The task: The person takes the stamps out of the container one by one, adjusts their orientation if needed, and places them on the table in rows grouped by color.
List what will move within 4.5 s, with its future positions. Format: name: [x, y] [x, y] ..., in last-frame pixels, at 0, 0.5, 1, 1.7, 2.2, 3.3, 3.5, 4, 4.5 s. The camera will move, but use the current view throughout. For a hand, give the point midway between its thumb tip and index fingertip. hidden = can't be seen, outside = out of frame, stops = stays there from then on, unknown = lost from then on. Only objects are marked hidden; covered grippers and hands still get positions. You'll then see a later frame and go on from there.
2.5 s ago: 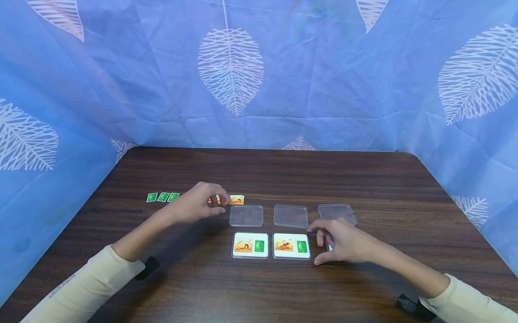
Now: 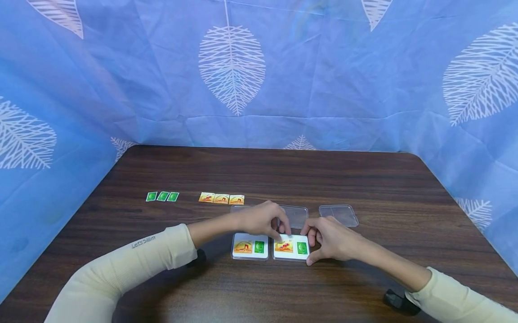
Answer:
orange and yellow stamp: [283, 246] [284, 246] [284, 246] [284, 246] [284, 246] [281, 240] [280, 239] [277, 238] [276, 237]
left hand: [291, 240] [293, 242] [293, 244] [293, 243] [291, 243] [285, 239] [283, 238] [283, 234] [283, 232]

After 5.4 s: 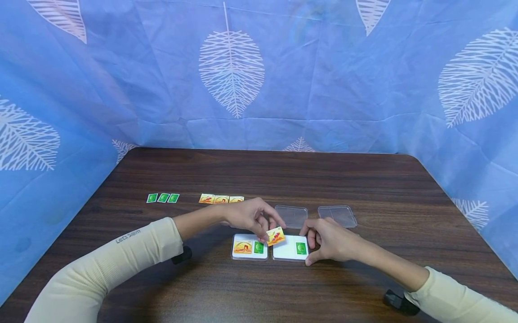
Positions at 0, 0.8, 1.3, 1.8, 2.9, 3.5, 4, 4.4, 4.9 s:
orange and yellow stamp: [275, 236] [271, 236] [265, 225] [252, 201] stops
left hand: [282, 235] [277, 234] [270, 223] [257, 200] [262, 195] [261, 197] [262, 197] [262, 195] [269, 202]

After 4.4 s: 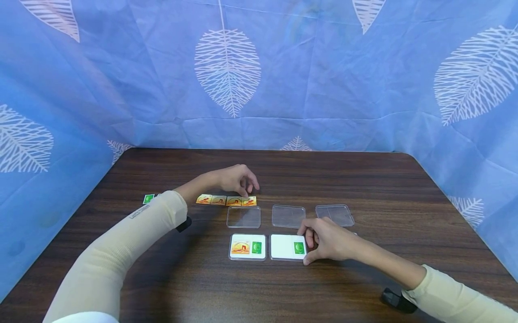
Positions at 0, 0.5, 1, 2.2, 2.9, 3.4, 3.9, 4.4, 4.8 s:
left hand: [259, 194] [266, 202] [278, 214] [295, 232] [306, 243] [305, 248] [304, 249] [303, 249] [303, 241]

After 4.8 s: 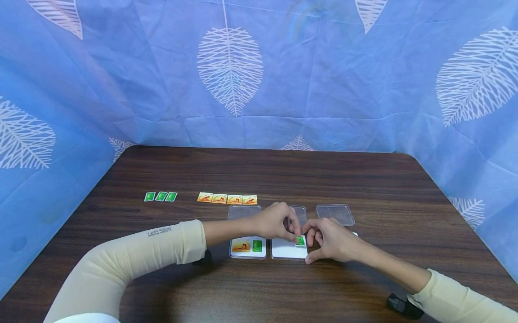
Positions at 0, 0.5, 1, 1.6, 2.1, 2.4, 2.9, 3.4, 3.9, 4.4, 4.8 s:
small green stamp: [300, 240] [292, 237] [283, 234] [282, 232] [281, 230] [279, 229] [278, 226] [276, 223] [272, 221] [266, 218] [260, 217]
left hand: [303, 240] [295, 236] [291, 232] [289, 231] [286, 231] [284, 230] [283, 223] [280, 220] [279, 217] [273, 215] [264, 215]

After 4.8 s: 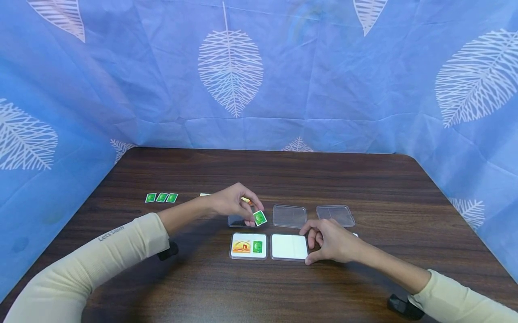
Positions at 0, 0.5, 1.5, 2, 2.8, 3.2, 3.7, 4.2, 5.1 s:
small green stamp: [260, 218] [252, 211] [245, 224] [242, 224] [234, 208] [214, 196] [189, 194] [166, 193] [137, 196]
left hand: [264, 215] [257, 208] [252, 209] [249, 223] [244, 208] [222, 196] [197, 191] [172, 189] [145, 190]

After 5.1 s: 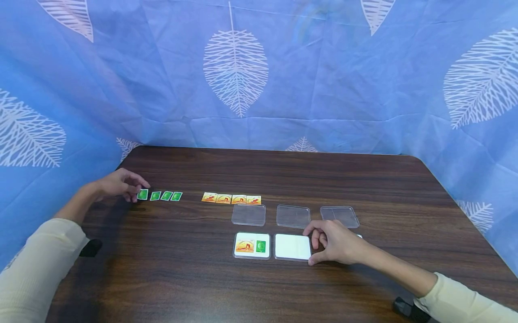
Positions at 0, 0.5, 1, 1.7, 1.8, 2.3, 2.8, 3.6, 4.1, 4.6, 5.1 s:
left hand: [150, 189] [151, 193] [173, 184] [234, 225] [237, 231] [245, 243] stops
right hand: [311, 249] [311, 249] [311, 249] [299, 233] [292, 232] [268, 239] [253, 242] stops

